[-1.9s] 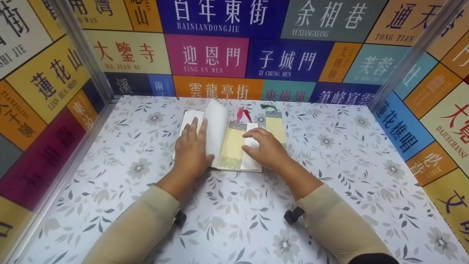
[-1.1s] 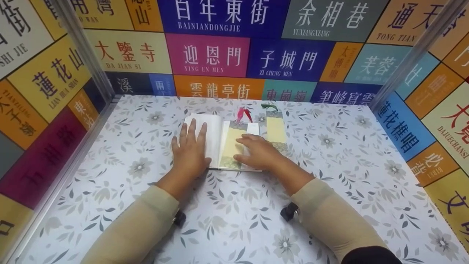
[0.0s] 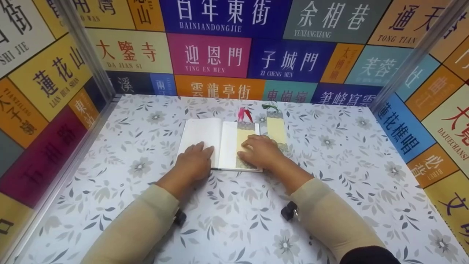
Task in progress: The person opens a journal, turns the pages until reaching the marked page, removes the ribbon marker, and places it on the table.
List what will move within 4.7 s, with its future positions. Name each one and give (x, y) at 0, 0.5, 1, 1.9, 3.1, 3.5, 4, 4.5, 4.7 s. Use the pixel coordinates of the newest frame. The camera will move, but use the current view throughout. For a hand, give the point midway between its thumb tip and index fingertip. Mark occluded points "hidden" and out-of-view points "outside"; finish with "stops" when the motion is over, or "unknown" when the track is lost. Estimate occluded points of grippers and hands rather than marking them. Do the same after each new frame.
yellow bookmark with pink ribbon: (246, 144) (251, 144) (253, 142) (274, 123) (298, 131) stops
right hand: (245, 145) (254, 143) (266, 136) (287, 116) (311, 126) (313, 128) (307, 124) (288, 124) (280, 127)

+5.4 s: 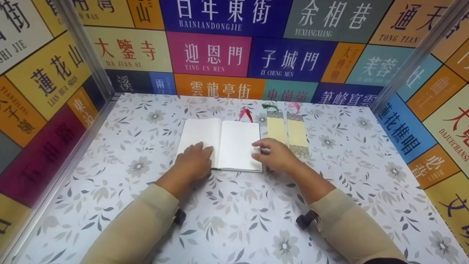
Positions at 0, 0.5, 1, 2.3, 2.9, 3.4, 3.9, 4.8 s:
right hand: (257, 147) (254, 159) (256, 162) (251, 145) (241, 140) (242, 140) (244, 146) (254, 160)

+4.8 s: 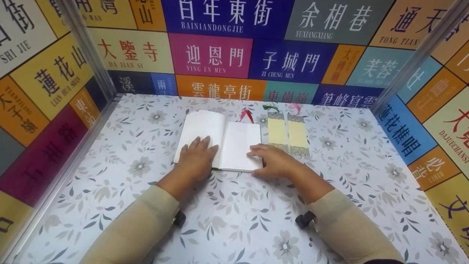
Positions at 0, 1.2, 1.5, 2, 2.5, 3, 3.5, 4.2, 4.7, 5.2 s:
red bookmark with pink ribbon: hidden (242, 159) (242, 159) (242, 159) (242, 159) (242, 159) (242, 159) (242, 159) (241, 145) (241, 145)
left hand: (219, 148) (223, 151) (226, 154) (226, 155) (227, 155) (227, 154) (226, 149) (218, 134) (219, 139) (220, 149)
right hand: (255, 160) (258, 159) (258, 155) (257, 150) (253, 144) (247, 138) (244, 133) (245, 140) (242, 145) (238, 146)

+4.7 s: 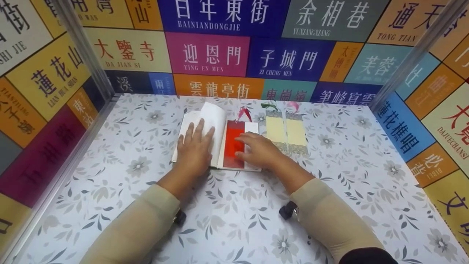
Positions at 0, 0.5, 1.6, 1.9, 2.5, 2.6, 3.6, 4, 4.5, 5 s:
red bookmark with pink ribbon: (234, 144) (235, 144) (242, 145) (249, 144) (252, 143) (254, 142) (264, 135) (285, 123) (309, 121) (318, 132)
left hand: (217, 138) (218, 148) (218, 148) unknown
right hand: (240, 144) (236, 145) (242, 146) (249, 145) (259, 139) (263, 136) (277, 125) (297, 114) (321, 113) (330, 125)

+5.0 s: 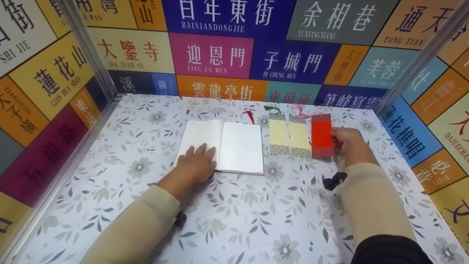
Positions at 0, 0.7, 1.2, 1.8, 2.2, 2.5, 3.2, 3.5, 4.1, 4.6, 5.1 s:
right hand: (334, 128) (336, 131) (325, 127) (303, 125) (291, 127) (279, 132) (260, 146) (256, 155) (256, 166) (259, 163) (256, 149)

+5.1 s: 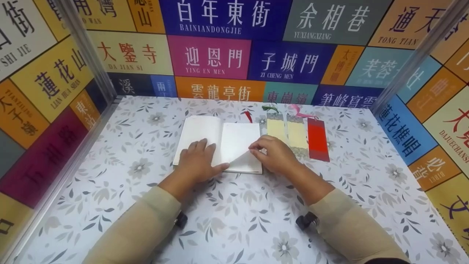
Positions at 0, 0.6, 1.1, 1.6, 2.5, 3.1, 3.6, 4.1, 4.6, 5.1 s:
left hand: (225, 151) (226, 150) (225, 145) (222, 140) (223, 145) (218, 148) (220, 150) (223, 152) (226, 153) (227, 154)
right hand: (254, 148) (248, 139) (246, 137) (248, 141) (255, 163) (255, 164) (255, 164) (257, 163) (253, 152) (250, 146)

